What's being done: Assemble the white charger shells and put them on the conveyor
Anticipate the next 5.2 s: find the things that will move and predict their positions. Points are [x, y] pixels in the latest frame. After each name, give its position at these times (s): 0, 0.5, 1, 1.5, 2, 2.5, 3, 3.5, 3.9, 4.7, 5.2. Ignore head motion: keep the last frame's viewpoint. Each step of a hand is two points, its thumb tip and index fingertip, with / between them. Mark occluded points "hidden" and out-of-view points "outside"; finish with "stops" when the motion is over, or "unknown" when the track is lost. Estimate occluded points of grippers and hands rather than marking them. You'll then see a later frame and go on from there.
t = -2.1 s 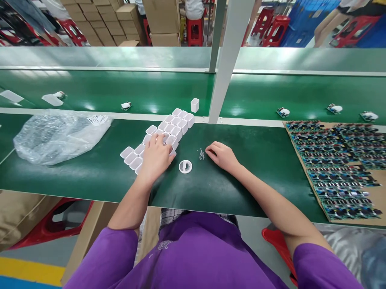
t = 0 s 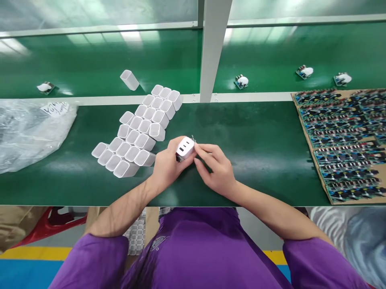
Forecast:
white charger shell: [185, 149] [189, 161] [191, 161] [202, 161] [230, 71] [182, 73] stops
white charger shell: [157, 132] [157, 132] [157, 132] [157, 132] [157, 132] [157, 132] [166, 136] [170, 137] [194, 169] [192, 162] [192, 162]
left hand: [194, 152]/[185, 141] [195, 154]/[193, 151] [196, 155]/[192, 151] [188, 144]/[191, 132] [168, 130]/[172, 127] [164, 134]/[159, 132] [170, 137]/[170, 138] [173, 139]/[174, 127] [189, 166]/[203, 149] [191, 163]/[202, 146] [196, 162]/[202, 146]
right hand: [200, 158]/[190, 147] [196, 156]/[191, 153] [196, 156]/[191, 154] [193, 159]/[194, 141] [227, 77]/[230, 62] [213, 111]/[212, 97] [194, 135]/[192, 137] [200, 131]/[201, 135] [203, 143]/[203, 146] stops

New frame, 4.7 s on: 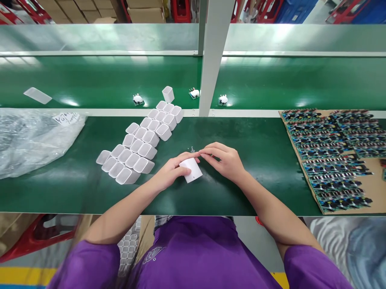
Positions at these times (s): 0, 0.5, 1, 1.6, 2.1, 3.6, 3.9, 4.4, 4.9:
white charger shell: [191, 169] [191, 169] [188, 154] [192, 157] [192, 157] [189, 158] [185, 162] [184, 165] [184, 165]
left hand: [190, 171]/[201, 156] [195, 170]/[201, 155] [194, 160]/[190, 146] [194, 158]/[194, 147] [199, 166]/[188, 157] [191, 158]/[191, 150] [190, 158]/[190, 155] [191, 159]/[190, 158] [191, 161]/[190, 159]
right hand: [203, 153]/[199, 155] [202, 152]/[201, 154] [198, 157]/[197, 158] [202, 153]/[198, 154] [203, 154]/[198, 157] [199, 155]/[192, 152] [192, 161]/[188, 157] [191, 164]/[188, 160] [191, 166]/[188, 161]

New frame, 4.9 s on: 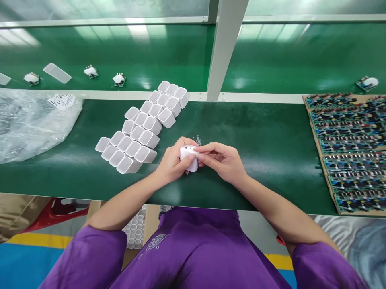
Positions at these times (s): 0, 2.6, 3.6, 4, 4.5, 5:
white charger shell: [189, 158] outside [233, 73] [217, 79] [215, 76] [215, 76]
left hand: [197, 153]/[195, 149] [341, 95]/[330, 91] [194, 85]/[179, 65] [199, 76]/[191, 61] [148, 96]/[140, 87] [192, 95]/[181, 89]
right hand: [197, 158]/[193, 152] outside [254, 107]/[247, 104] [223, 128]/[215, 127] [204, 138]/[196, 138] [203, 138]/[194, 134]

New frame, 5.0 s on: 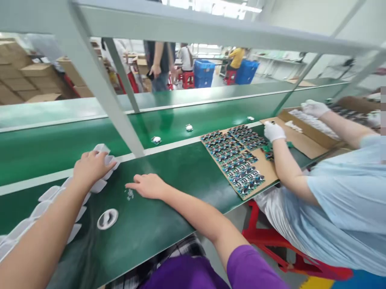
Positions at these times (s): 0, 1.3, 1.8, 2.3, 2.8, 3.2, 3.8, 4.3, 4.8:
white charger shell: hidden [113, 199] [111, 200] [109, 202] [109, 196] [111, 198] [134, 182] [129, 186] [125, 193]
left hand: [116, 160]/[109, 158] [105, 203]/[110, 188] unknown
right hand: [134, 188]/[127, 188] [137, 182]/[140, 184] [127, 186]/[128, 190] [123, 193]/[122, 195] [126, 181]/[130, 182] [137, 174]/[137, 175] [138, 174]/[138, 174] [136, 178]/[137, 178] [127, 183]/[133, 183]

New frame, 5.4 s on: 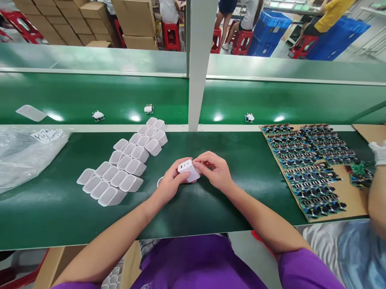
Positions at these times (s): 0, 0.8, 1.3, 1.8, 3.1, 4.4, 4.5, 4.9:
white charger shell: [189, 170] [184, 173] [175, 171] [182, 170] [179, 176] [213, 116] [208, 115] [159, 121]
left hand: [192, 171]/[192, 160] [198, 176]/[186, 168] [197, 178]/[183, 169] [188, 168]/[189, 161] [185, 172]/[186, 169] [176, 155]/[181, 153] [176, 156]/[182, 154] [162, 149]/[164, 143]
right hand: [195, 163]/[193, 165] [197, 164]/[193, 167] [196, 169]/[189, 166] [193, 167]/[187, 164] [187, 173]/[185, 174] [216, 119]/[216, 107] [212, 119]/[214, 104] [200, 157]/[194, 152]

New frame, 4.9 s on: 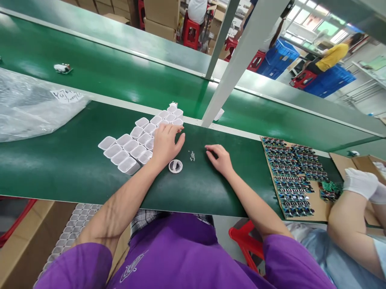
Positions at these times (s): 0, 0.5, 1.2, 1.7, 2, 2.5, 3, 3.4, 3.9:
white charger shell: hidden hidden hidden [179, 134] [204, 151] [198, 158] [205, 158] [205, 158] [202, 157]
left hand: [181, 133]/[182, 129] [175, 138]/[174, 128] [175, 136]/[179, 137] [179, 140]/[183, 131] [206, 154]/[196, 146] [208, 161]/[206, 150] [211, 162]/[207, 150] [211, 166]/[207, 153] [208, 164]/[204, 147]
right hand: [208, 149]/[203, 144] [196, 155]/[192, 153] [195, 154]/[195, 158] [216, 144]/[214, 148] [217, 153]/[213, 157] [217, 154]/[212, 156] [214, 154]/[211, 154] [215, 156]/[210, 155] [212, 159]/[208, 155]

